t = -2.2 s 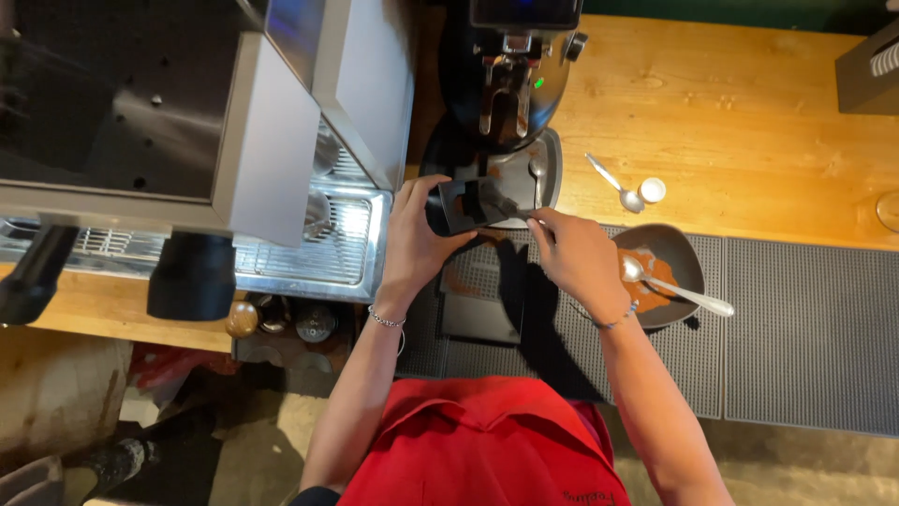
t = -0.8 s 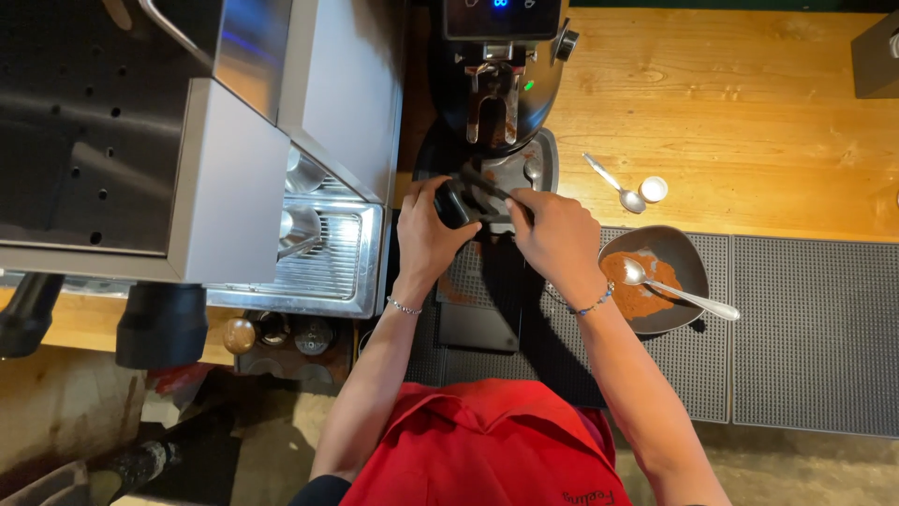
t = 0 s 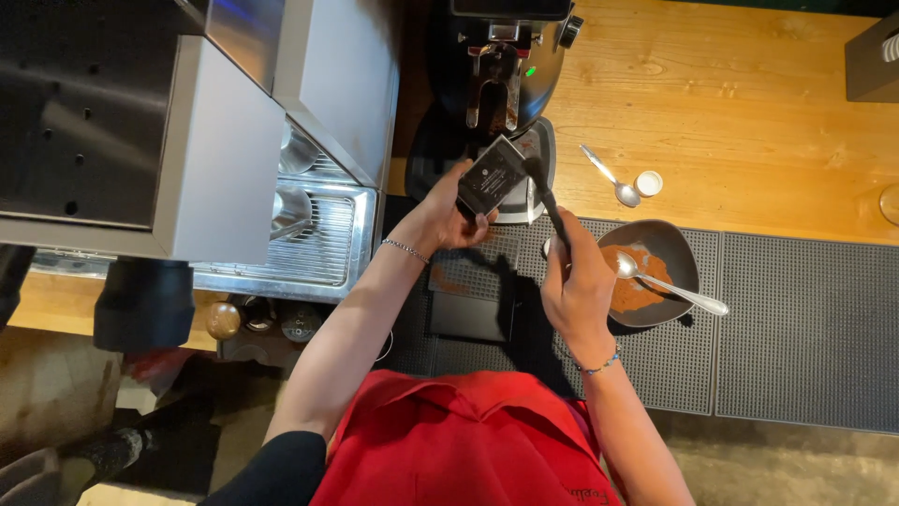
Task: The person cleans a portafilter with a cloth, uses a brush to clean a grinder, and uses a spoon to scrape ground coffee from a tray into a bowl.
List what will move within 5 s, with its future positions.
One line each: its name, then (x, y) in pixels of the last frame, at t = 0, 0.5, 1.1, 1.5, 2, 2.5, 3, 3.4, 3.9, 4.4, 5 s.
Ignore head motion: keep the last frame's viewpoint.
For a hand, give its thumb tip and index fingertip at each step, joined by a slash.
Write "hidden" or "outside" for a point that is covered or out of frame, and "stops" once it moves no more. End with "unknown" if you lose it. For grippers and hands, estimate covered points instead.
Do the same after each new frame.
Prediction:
black plastic grinder chute cover: (492, 177) (491, 180) (438, 228) (412, 308) (392, 329) (387, 336) (386, 345) (464, 380) (563, 366) (557, 350) (557, 350)
black cleaning brush: (551, 208) (514, 199) (597, 245) (559, 140) (543, 141) (526, 117) (525, 117) (552, 133) (558, 210) (518, 247) (539, 231)
square rubber scale mat: (468, 273) (468, 273) (468, 273) (468, 273) (468, 273) (468, 273) (468, 273) (468, 273) (468, 273) (473, 261) (481, 252)
left hand: (470, 162)/(493, 199) (468, 170)/(497, 204) (454, 262)/(441, 228) (445, 330)/(404, 283) (435, 350)/(398, 305) (427, 357)/(394, 314) (427, 363)/(394, 319) (480, 405)/(479, 343) (550, 371)/(564, 322) (433, 265)/(431, 242) (441, 244)/(438, 221)
right hand: (561, 235)/(559, 209) (541, 235)/(528, 208) (601, 283)/(590, 257) (584, 172)/(579, 156) (580, 170)/(568, 156) (560, 131)/(546, 125) (572, 137)/(560, 140) (589, 164)/(583, 148) (574, 245)/(576, 224) (516, 276)/(525, 280) (526, 267)/(528, 277)

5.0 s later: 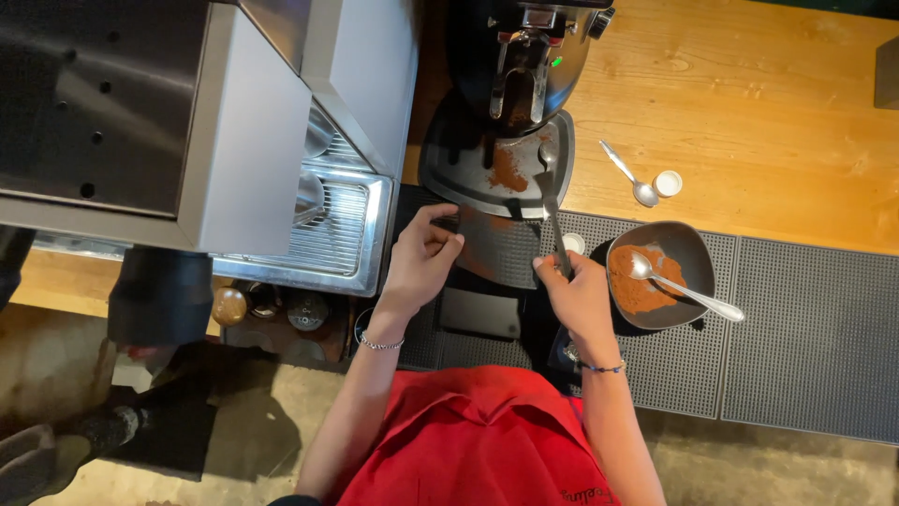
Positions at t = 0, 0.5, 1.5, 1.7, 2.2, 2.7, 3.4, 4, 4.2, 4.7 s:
black cleaning brush: (555, 228) (568, 155) (536, 162) (533, 173) (517, 205) (546, 182) (566, 176) (870, 405) (880, 418) (565, 184)
square rubber scale mat: (497, 247) (504, 177) (484, 185) (487, 184) (464, 157) (470, 164) (490, 182) (780, 382) (768, 362) (768, 362)
left hand: (456, 237)/(453, 213) (450, 138)/(439, 163) (469, 210)/(462, 181) (467, 204)/(459, 174) (449, 189)/(447, 149) (447, 198)/(449, 159) (464, 209)/(473, 168) (468, 282)/(454, 251) (462, 276)/(458, 267) (457, 217)/(459, 261)
right hand: (540, 263)/(542, 274) (541, 187)/(553, 204) (553, 184)/(551, 184) (550, 194)/(551, 194) (540, 219)/(541, 218) (569, 204)/(561, 203) (582, 196)/(577, 198) (819, 406)/(814, 433) (838, 411)/(838, 408) (553, 218)/(560, 221)

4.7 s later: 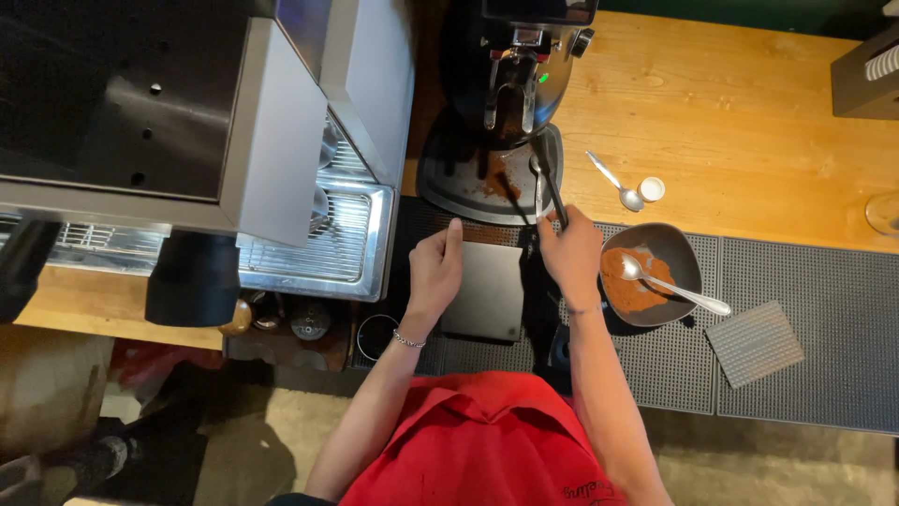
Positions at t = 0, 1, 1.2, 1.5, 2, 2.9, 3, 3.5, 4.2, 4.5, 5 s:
black cleaning brush: (553, 190) (562, 170) (557, 80) (542, 117) (543, 172) (563, 133) (542, 142) (511, 157) (489, 145) (493, 159) (517, 152)
small metal spoon: (538, 186) (578, 220) stops
left hand: (453, 223)/(457, 265) (450, 312)/(467, 328) (459, 350)/(457, 372) (457, 362)/(437, 378) (468, 363)/(442, 376) (469, 362)/(444, 373) (467, 363)/(442, 373) (469, 363)/(444, 373) (470, 361)/(447, 370) (461, 352)/(442, 370) (461, 350)/(444, 369)
right hand: (544, 222)/(550, 225) (589, 186)/(579, 173) (588, 102)/(575, 87) (576, 124)/(558, 118) (563, 191)/(560, 181) (579, 163)/(573, 137) (555, 171)/(547, 141) (532, 176)/(521, 162) (500, 181)/(493, 151) (520, 201)/(507, 163) (460, 156)/(457, 156)

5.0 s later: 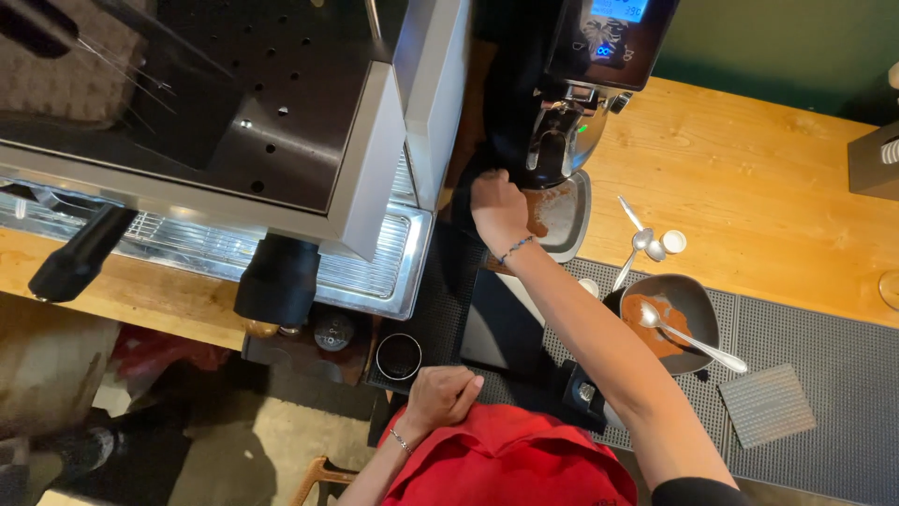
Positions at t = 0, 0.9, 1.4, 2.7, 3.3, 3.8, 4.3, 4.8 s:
black cleaning brush: (552, 194) (595, 189) (584, 218) (597, 206) (596, 211) (587, 239) (726, 368) (858, 499)
dark grinder catch tray: (537, 215) (537, 215) (537, 215) (525, 209) (526, 211) (515, 232) (618, 316) (689, 406)
left hand: (479, 378)/(459, 395) (473, 365)/(462, 391) (472, 302)/(491, 313) (458, 212)/(452, 191) (457, 215)/(457, 192) (461, 218)/(463, 229) (542, 295)/(538, 276) (630, 389)/(626, 364)
right hand: (495, 190)/(491, 190) (611, 226)/(598, 217) (600, 253)/(595, 235) (583, 222)/(579, 246) (582, 228)/(580, 249) (585, 265)/(583, 279) (684, 392)/(674, 417) outside

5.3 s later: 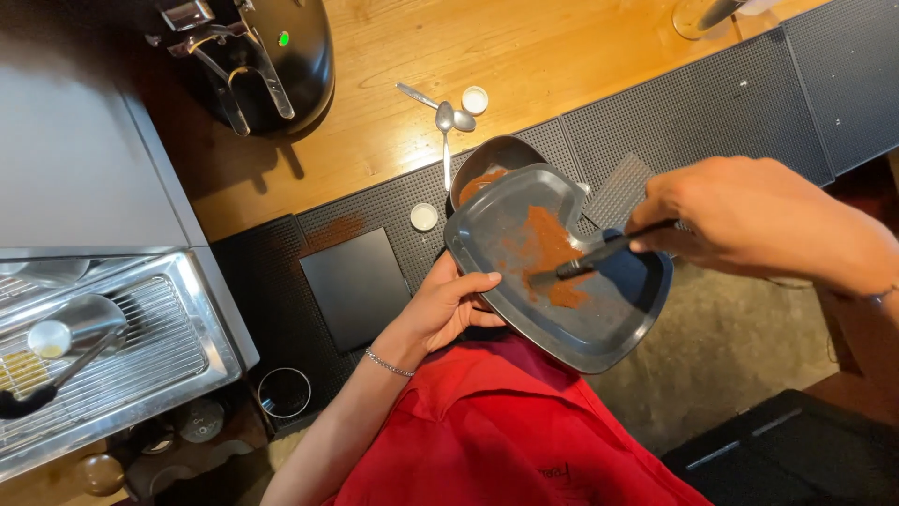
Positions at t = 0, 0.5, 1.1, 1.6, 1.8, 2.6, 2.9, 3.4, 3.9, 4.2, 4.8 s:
black cleaning brush: (601, 253) (585, 221) (568, 228) (552, 178) (549, 191) (548, 192) (619, 295) (601, 265) (570, 258) (549, 196) (530, 190)
dark grinder catch tray: (558, 268) (569, 278) (573, 286) (571, 286) (572, 288) (558, 285) (553, 282) (551, 282) (551, 285) (550, 289) (542, 288)
left hand: (496, 278)/(494, 248) (498, 266)/(508, 244) (498, 261)/(515, 242) (505, 269)/(518, 251) (504, 268)/(519, 256) (491, 273)/(505, 257) (483, 267)/(496, 249) (485, 266)/(496, 256) (487, 267)/(498, 257) (488, 271)/(501, 265) (479, 273)/(490, 260)
right hand: (640, 250)/(639, 243) (625, 215)/(626, 206) (597, 214)/(604, 209) (588, 166)/(601, 176) (574, 178)/(581, 184) (584, 177)/(600, 186) (657, 274)/(657, 267) (632, 242)/(646, 239) (593, 242)/(605, 233) (571, 177)/(583, 173) (550, 177)/(570, 181)

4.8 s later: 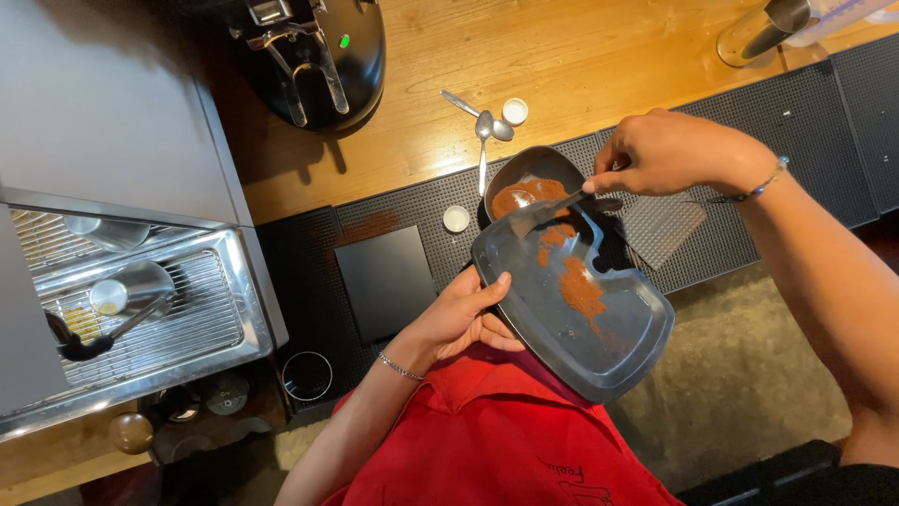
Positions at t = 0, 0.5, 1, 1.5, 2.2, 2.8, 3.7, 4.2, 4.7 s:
black cleaning brush: (565, 202) (580, 198) (573, 196) (561, 213) (559, 210) (576, 263) (607, 268) (607, 280) (600, 263)
dark grinder catch tray: (569, 299) (558, 300) (547, 299) (538, 302) (529, 293) (532, 301) (539, 301) stops
left hand: (508, 279)/(519, 269) (499, 282)/(508, 274) (490, 287)/(497, 274) (483, 293)/(489, 281) (475, 288)/(480, 275) (478, 294)/(482, 287) (483, 290)/(489, 279) (487, 294)/(491, 286) (487, 295)/(490, 289)
right hand: (586, 191)/(605, 197) (605, 186)/(622, 188) (599, 182)/(622, 191) (589, 201)/(617, 215) (593, 198)/(606, 211) (596, 251)/(599, 239) (630, 247)/(645, 243) (629, 266)/(649, 258) (625, 242)/(632, 237)

